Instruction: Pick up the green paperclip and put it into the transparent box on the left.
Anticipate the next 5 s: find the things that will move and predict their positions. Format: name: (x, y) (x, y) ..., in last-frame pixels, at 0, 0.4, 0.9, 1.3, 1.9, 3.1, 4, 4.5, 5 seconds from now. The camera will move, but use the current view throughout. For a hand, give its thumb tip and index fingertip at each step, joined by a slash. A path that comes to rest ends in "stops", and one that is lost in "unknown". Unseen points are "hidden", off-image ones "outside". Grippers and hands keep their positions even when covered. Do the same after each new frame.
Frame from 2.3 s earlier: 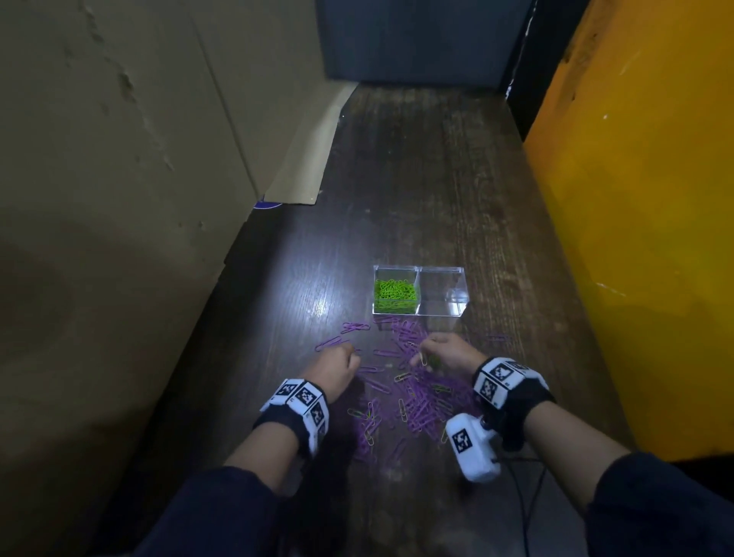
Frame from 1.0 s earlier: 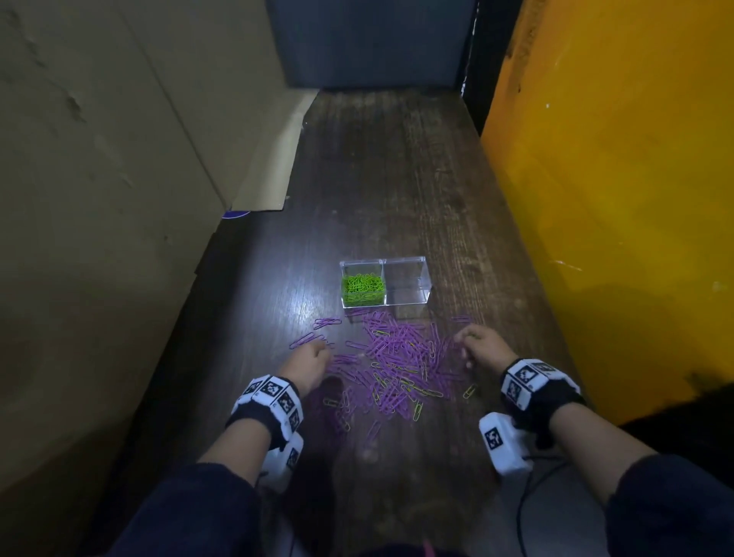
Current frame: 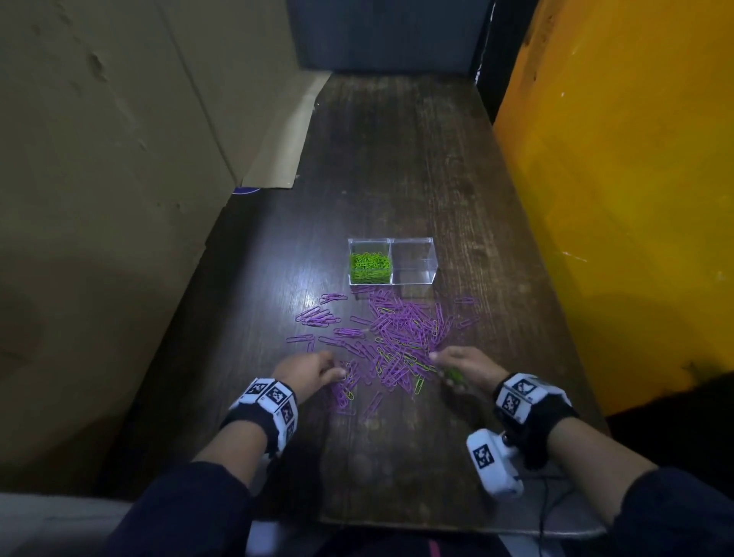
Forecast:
few green paperclips: (454, 376) (431, 351) (404, 324) (384, 303) (376, 251) hidden hidden hidden hidden
left hand: (343, 368)/(334, 364) (336, 366)/(325, 367) (320, 326)/(314, 338) (327, 287)/(312, 302) (361, 214)/(361, 242) (350, 323)/(368, 302) (351, 310)/(356, 299) (376, 307)/(364, 304) (363, 303)/(367, 301)
right hand: (431, 358)/(438, 364) (411, 382)/(413, 381) (413, 315)/(401, 315) (386, 294)/(381, 302) (375, 231)/(374, 241) (411, 303)/(403, 292) (437, 309)/(438, 302) (424, 335)/(432, 326) (456, 305)/(453, 296)

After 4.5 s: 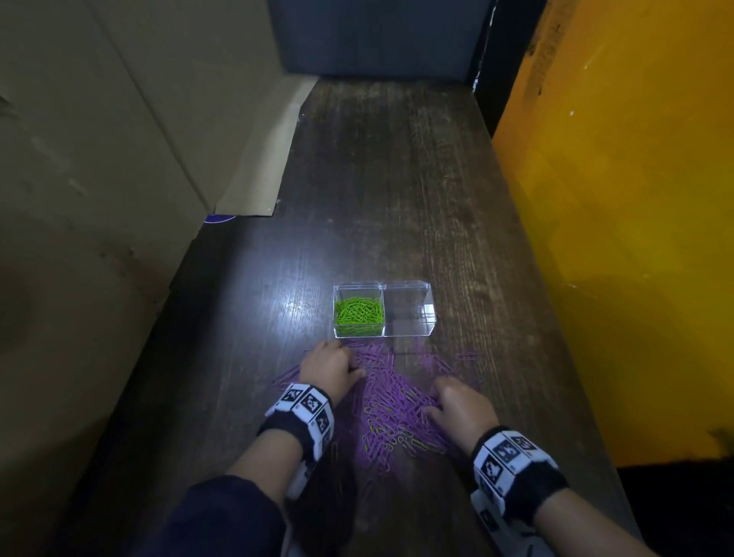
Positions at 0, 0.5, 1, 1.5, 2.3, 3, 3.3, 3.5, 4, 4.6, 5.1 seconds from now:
left hand: (365, 367)/(351, 361) (350, 363)/(355, 363) (399, 377)/(398, 373) (398, 376)/(392, 375) (350, 348)/(363, 359) (356, 376)/(366, 362) (358, 375)/(361, 368) (363, 383)/(368, 384) (370, 386)/(362, 397) (361, 382)/(364, 380) (328, 363)/(336, 394)
right hand: (421, 403)/(430, 389) (458, 370)/(455, 360) (444, 403)/(442, 400) (431, 400)/(436, 394) (437, 378)/(448, 393) (375, 365)/(378, 376) (383, 364)/(384, 375) (386, 367)/(385, 374) (367, 387)/(370, 383) (369, 379)/(376, 382) (411, 376)/(420, 391)

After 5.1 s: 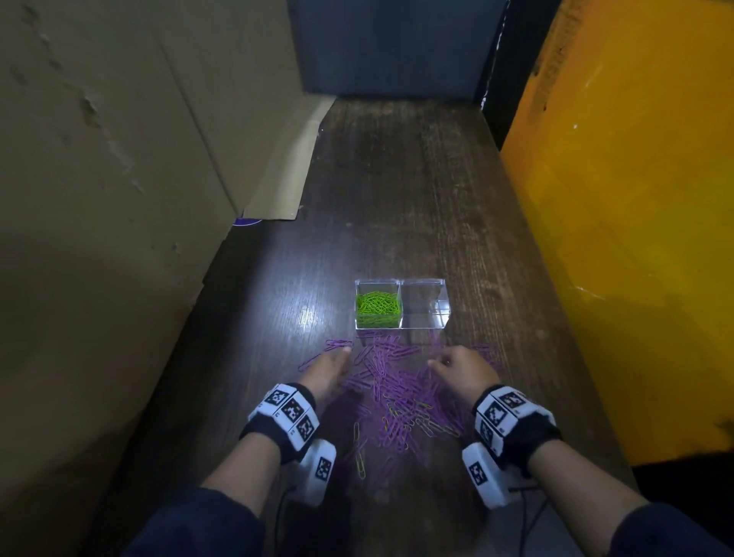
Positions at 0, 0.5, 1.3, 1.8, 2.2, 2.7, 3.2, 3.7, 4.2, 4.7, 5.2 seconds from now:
left hand: (351, 348)/(358, 377) (392, 382)/(389, 369) (404, 379)/(401, 372) (368, 363)/(366, 359) (406, 377)/(398, 368) (394, 360)/(390, 366) (388, 344)/(390, 348) (384, 341)/(386, 347) (395, 381)/(393, 375) (380, 364)/(390, 366) (377, 412)/(367, 398)
right hand: (428, 361)/(436, 376) (423, 386)/(430, 382) (433, 371)/(437, 357) (459, 362)/(452, 359) (459, 360)/(453, 358) (429, 390)/(436, 387) (439, 381)/(438, 370) (435, 374)/(435, 364) (448, 364)/(448, 362) (456, 392)/(475, 407) (463, 425)/(476, 426)

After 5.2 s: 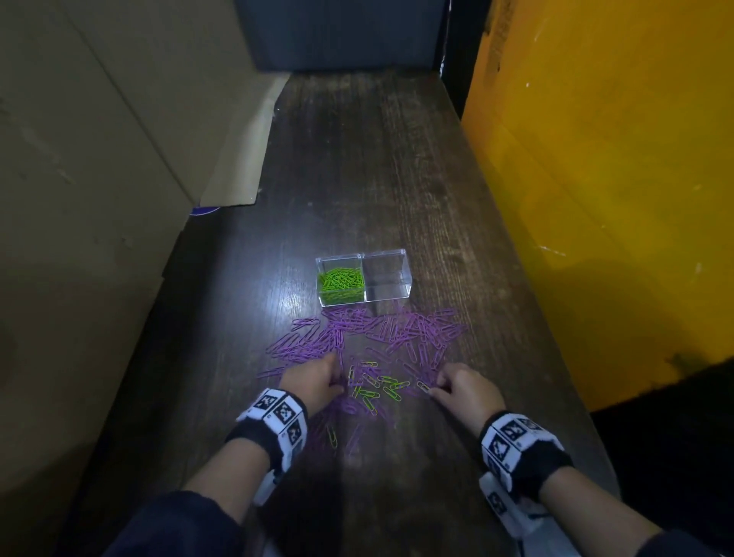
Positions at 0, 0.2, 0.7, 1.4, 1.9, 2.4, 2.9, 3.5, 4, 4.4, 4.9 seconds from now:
small bunch of green paperclips: (381, 389) (381, 389) (381, 389) (381, 389) (401, 337) (413, 350) (417, 360) (420, 371) (414, 370) (409, 368) (403, 367)
left hand: (346, 383)/(335, 372) (363, 363)/(356, 349) (364, 348)/(357, 347) (370, 360)/(357, 355) (357, 364)/(346, 362) (365, 365)/(355, 365) (362, 350)/(368, 356) (360, 348)/(355, 355) (300, 357)/(315, 360) (333, 363)/(332, 384) (351, 372)/(331, 373)
right hand: (429, 386)/(441, 385) (416, 384)/(424, 380) (427, 353)/(433, 358) (395, 381)/(394, 369) (399, 349)/(401, 345) (397, 334)/(404, 344) (390, 373)/(410, 383) (407, 372)/(402, 372) (382, 408)/(395, 412) (364, 389)/(369, 379) (396, 353)/(384, 352)

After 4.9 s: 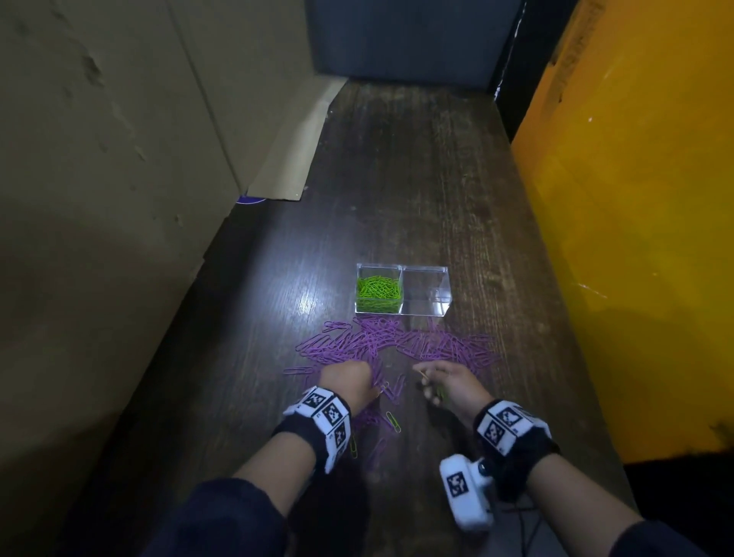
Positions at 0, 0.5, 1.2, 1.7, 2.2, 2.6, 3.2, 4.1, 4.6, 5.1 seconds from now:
small bunch of green paperclips: (437, 388) (428, 382) (416, 372) hidden hidden hidden hidden hidden hidden hidden
green paperclip: (353, 447) (353, 447) (353, 447) (353, 447) (353, 447) (353, 447) (353, 447) (353, 447) (357, 427) hidden
left hand: (378, 384)/(357, 381) (323, 366)/(313, 379) (357, 411)/(344, 400) (365, 372)/(355, 363) (339, 420)/(341, 400) (352, 400)/(345, 393) (307, 346)/(314, 364) (303, 352)/(301, 362) (310, 415)/(319, 423) (365, 421)/(360, 409)
right hand: (427, 372)/(415, 368) (393, 384)/(408, 390) (402, 375)/(403, 379) (393, 404)/(398, 411) (411, 398)/(403, 408) (393, 411)/(397, 420) (397, 407)/(398, 416) (372, 367)/(368, 370) (364, 415)/(376, 423) (438, 397)/(418, 401)

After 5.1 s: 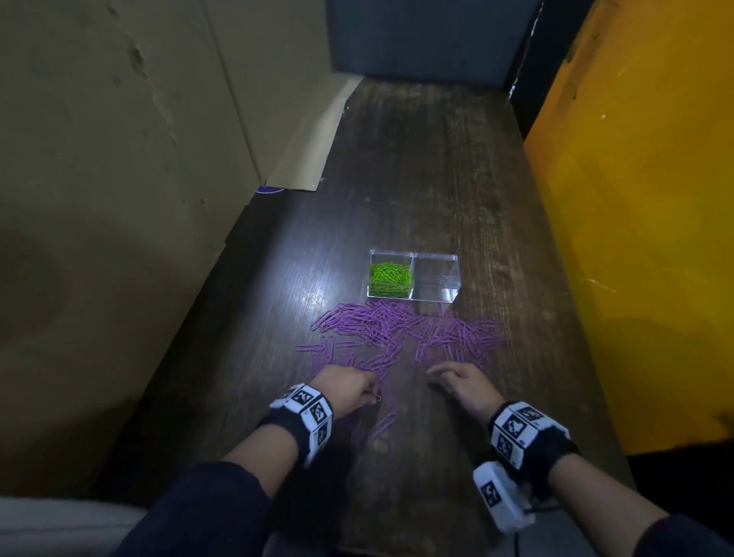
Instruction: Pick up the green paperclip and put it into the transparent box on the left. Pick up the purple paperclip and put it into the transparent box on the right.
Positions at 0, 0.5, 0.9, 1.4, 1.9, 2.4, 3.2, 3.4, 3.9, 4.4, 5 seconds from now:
pile of purple paperclips: (396, 331) (396, 331) (396, 331) (396, 331) (395, 329) (380, 333) (396, 345) (396, 345) (386, 341) (387, 346) (393, 342)
left hand: (375, 395)/(370, 385) (381, 333)/(368, 346) (383, 237)/(380, 257) (371, 246)/(378, 254) (380, 241)/(382, 241) (379, 242)/(373, 244) (388, 240)/(385, 245) (355, 257)/(350, 246) (373, 354)/(351, 324) (362, 396)/(355, 373) (392, 379)/(378, 315)
right hand: (445, 375)/(425, 378) (425, 349)/(419, 360) (402, 254)/(397, 265) (404, 244)/(400, 253) (456, 345)/(467, 331) (415, 368)/(420, 360) (456, 327)/(468, 315) (447, 344)/(465, 377) (405, 344)/(408, 317) (417, 381)/(425, 364) (401, 377)/(405, 317)

